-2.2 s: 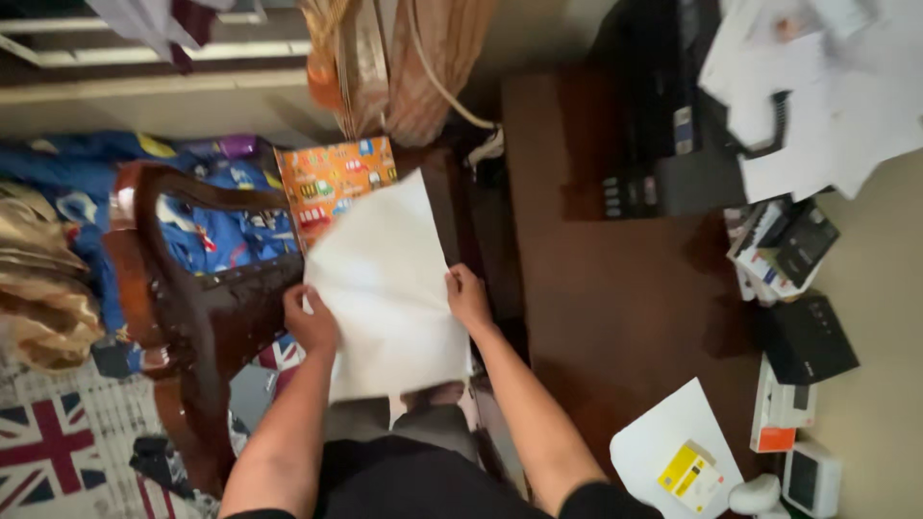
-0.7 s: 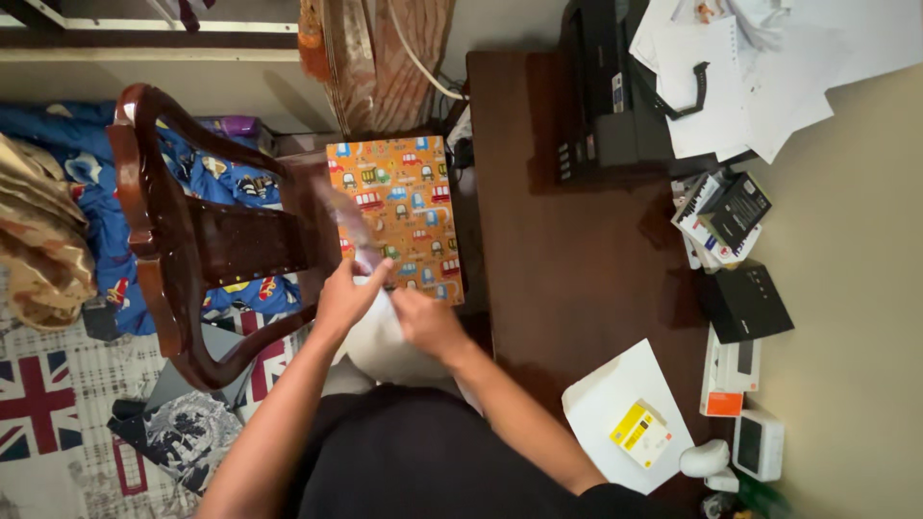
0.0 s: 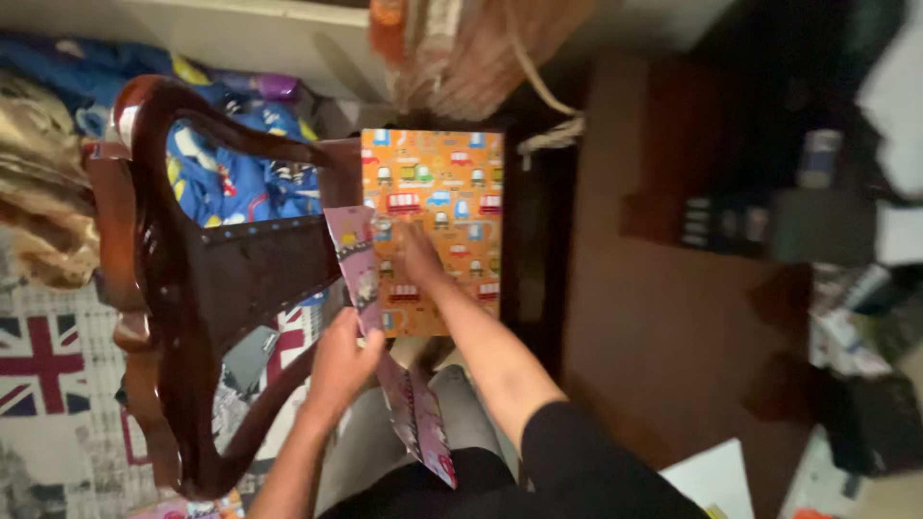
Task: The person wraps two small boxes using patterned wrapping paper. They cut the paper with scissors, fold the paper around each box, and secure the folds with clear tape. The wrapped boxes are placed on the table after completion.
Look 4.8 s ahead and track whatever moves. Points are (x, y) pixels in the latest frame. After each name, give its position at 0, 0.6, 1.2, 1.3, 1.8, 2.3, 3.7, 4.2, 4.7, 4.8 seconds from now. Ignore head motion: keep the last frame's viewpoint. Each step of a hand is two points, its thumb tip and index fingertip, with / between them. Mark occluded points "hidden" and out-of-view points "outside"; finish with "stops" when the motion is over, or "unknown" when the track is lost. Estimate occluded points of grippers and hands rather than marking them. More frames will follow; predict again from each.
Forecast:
large pink car-patterned wrapping paper sheet: (378, 339) (354, 277) (426, 268) (422, 278) (429, 316) (438, 349) (446, 337) (456, 350) (471, 356) (475, 353)
small roll of clear tape: hidden (425, 230) hidden hidden hidden (507, 327) (529, 320) (504, 299) (525, 280) (527, 274)
left hand: (374, 328)/(369, 321) (354, 327)/(356, 316) (345, 260)/(344, 263) (348, 270)/(347, 272) (424, 293)/(412, 256) (486, 333)/(470, 333) (486, 315)/(488, 311) (479, 325)/(500, 304) (514, 305)/(509, 291) (515, 297)/(510, 283)
right hand: (398, 249)/(393, 223) (415, 233)/(423, 216) (564, 242)/(571, 240) (561, 248)/(567, 245) (505, 297)/(508, 295) (484, 325)/(487, 322) (516, 325)/(516, 309) (507, 286)/(512, 283) (533, 278)/(533, 256) (555, 314)/(564, 290)

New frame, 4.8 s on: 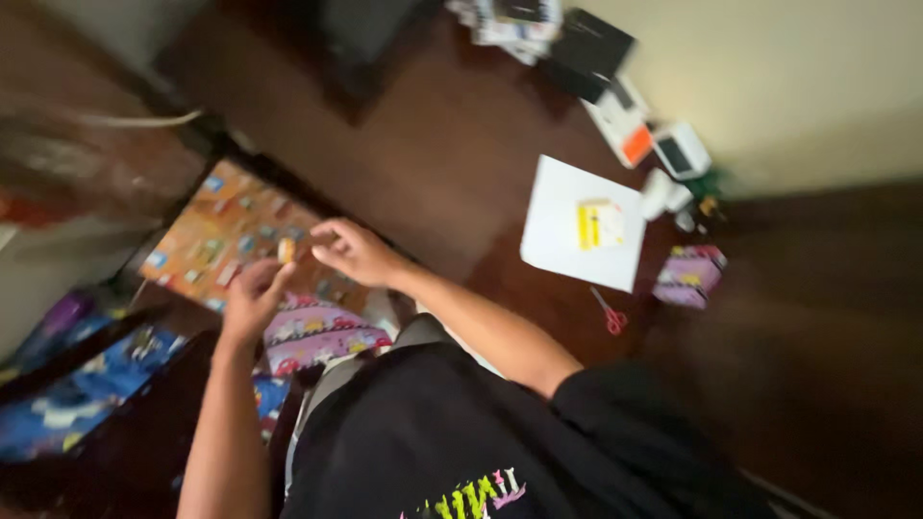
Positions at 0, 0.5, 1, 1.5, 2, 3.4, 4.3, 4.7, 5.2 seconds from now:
large pink car-patterned wrapping paper sheet: (317, 332) (320, 317) (326, 294) (315, 311) (321, 315) (312, 300) (279, 255) (278, 265) (278, 265)
small roll of clear tape: (287, 251) (298, 224) (292, 219) (271, 235) (279, 238) (251, 227) (344, 245) (360, 220) (360, 155)
red-handled scissors: (609, 313) (608, 304) (523, 287) (376, 250) (327, 269) (340, 234) (425, 188) stops
left hand: (291, 271)/(290, 268) (302, 243)/(301, 244) (295, 232)/(291, 229) (275, 251)/(286, 248) (283, 256)/(293, 253) (253, 245)/(262, 241) (336, 261)/(339, 256) (345, 223)/(348, 220) (321, 182)/(313, 181)
right hand: (320, 254)/(316, 235) (619, 312)/(630, 303) (530, 301)/(537, 302) (390, 269)/(402, 259) (343, 286)/(358, 272) (346, 250)/(362, 233) (343, 261)/(325, 235) (361, 234)/(367, 222) (345, 172)/(358, 146)

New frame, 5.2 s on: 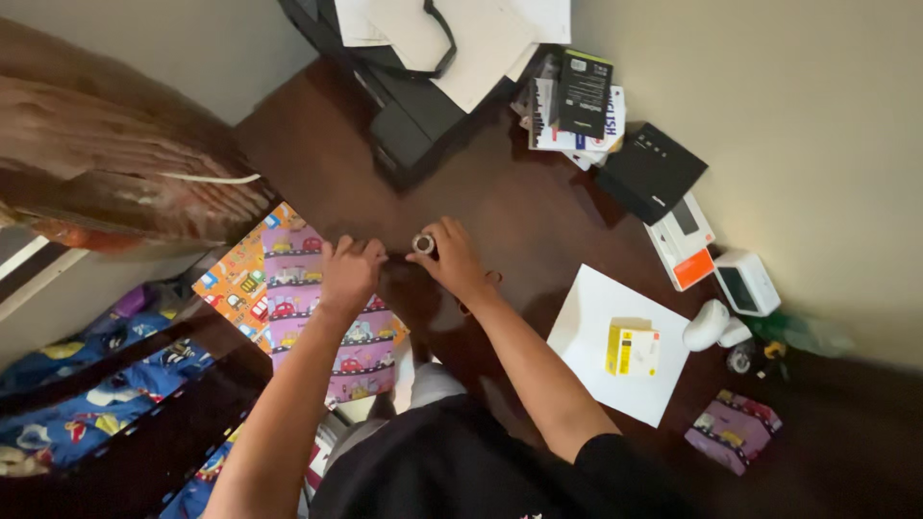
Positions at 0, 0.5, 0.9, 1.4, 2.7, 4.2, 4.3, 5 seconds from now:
small cut sheet of wrapping paper, pink with white back: (617, 343) (617, 343) (617, 343) (617, 343) (592, 380) (575, 357) (573, 356) (586, 366)
small yellow and white box: (632, 349) (632, 349) (632, 349) (632, 349) (609, 390) (600, 379) stops
left hand: (382, 257)/(375, 254) (371, 252)/(368, 249) (362, 277)/(350, 270) (453, 352)/(449, 342) (542, 411)/(565, 347) (505, 341)/(489, 319) (507, 343)/(491, 335) (533, 359)/(524, 357)
right hand: (407, 256)/(424, 234) (397, 252)/(416, 218) (397, 258)/(420, 219) (518, 351)/(540, 343) (594, 426)/(625, 373) (580, 402)/(616, 359) stops

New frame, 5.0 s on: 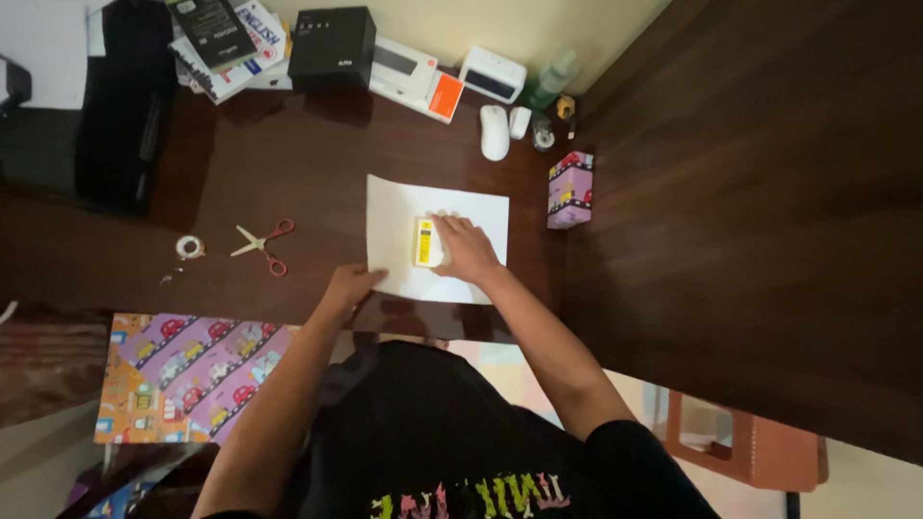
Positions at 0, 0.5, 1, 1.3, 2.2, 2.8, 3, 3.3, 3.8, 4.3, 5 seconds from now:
small cut sheet of wrapping paper, pink with white back: (436, 241) (451, 240) (447, 237) (446, 241) (452, 237) (458, 232) (460, 224) (461, 223) (459, 231) (457, 224) (458, 235)
small yellow and white box: (436, 242) (439, 239) (435, 233) (436, 237) (436, 234) (449, 241) (455, 236) (459, 241) (458, 231) (458, 231) (462, 240)
left hand: (383, 271)/(384, 275) (436, 234)/(434, 245) (430, 262)/(410, 261) (428, 284)/(415, 294) (396, 228)/(398, 224) (423, 276)/(435, 249) (438, 272)/(436, 257) (440, 271)/(445, 263) (412, 295)/(430, 292) (422, 281)/(422, 282) (440, 236)/(456, 216)
right hand: (437, 271)/(434, 214) (436, 276)/(443, 211) (437, 242)/(443, 237) (438, 246)/(445, 246) (437, 261)/(440, 253) (455, 267)/(456, 260) (461, 269)/(464, 266) (453, 286)/(454, 276) (454, 301)/(448, 287) (458, 291)/(458, 285) (463, 263)/(468, 264)

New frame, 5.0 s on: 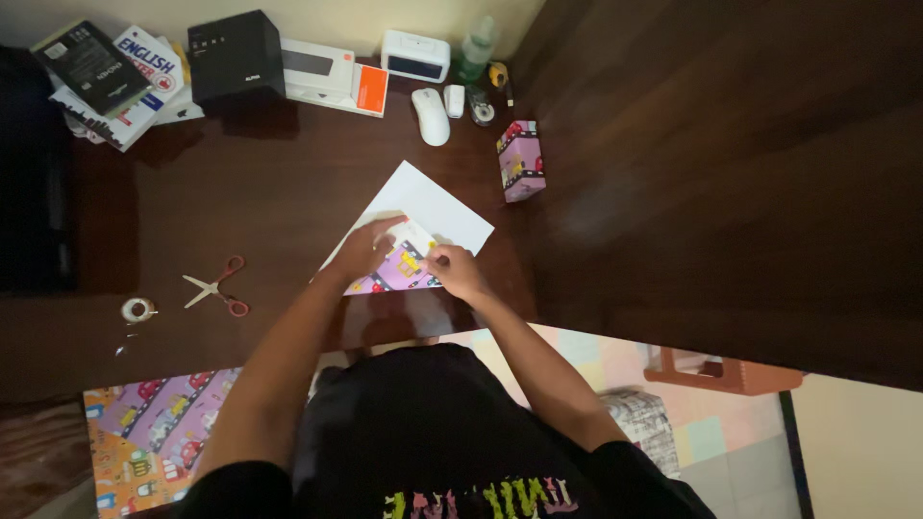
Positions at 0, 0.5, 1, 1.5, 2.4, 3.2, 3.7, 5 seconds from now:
small cut sheet of wrapping paper, pink with white back: (405, 238) (402, 240) (397, 246) (406, 249) (394, 254) (405, 252) stops
small yellow and white box: (412, 242) (410, 245) (401, 258) (395, 253) (389, 252) (390, 247) (391, 244) (393, 251)
left hand: (392, 242)/(403, 218) (395, 240)/(403, 223) (384, 281)/(365, 275) (394, 297)/(366, 263) (340, 297)/(332, 300) (398, 262)/(390, 265) (396, 250)/(393, 252) (392, 291)/(393, 259)
right hand: (421, 264)/(427, 263) (424, 269)/(432, 264) (419, 280)/(424, 274) (398, 280)/(403, 281) (399, 282)/(398, 226) (401, 274)/(395, 223) (405, 269)/(400, 219) (449, 224)/(457, 198)

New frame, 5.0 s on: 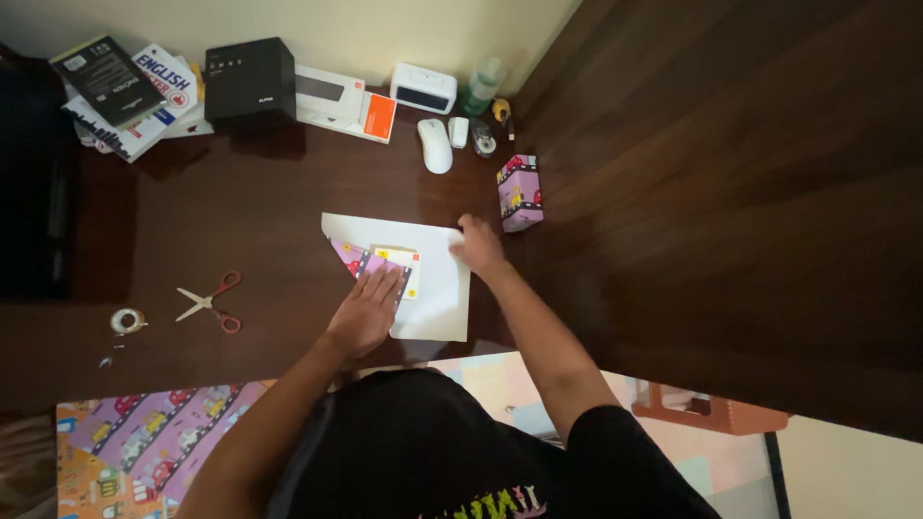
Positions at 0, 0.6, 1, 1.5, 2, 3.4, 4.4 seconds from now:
left hand: (393, 311)/(396, 280) (389, 311)/(395, 281) (393, 302)/(394, 279) (380, 303)/(397, 271) (377, 305)/(388, 277) (357, 265)/(364, 257) (362, 268)/(364, 255)
right hand: (452, 249)/(461, 225) (404, 278)/(402, 275) (401, 285)/(397, 274) (407, 310)/(401, 282) (413, 303)/(409, 276) (402, 289)/(379, 256) (401, 286)/(383, 259)

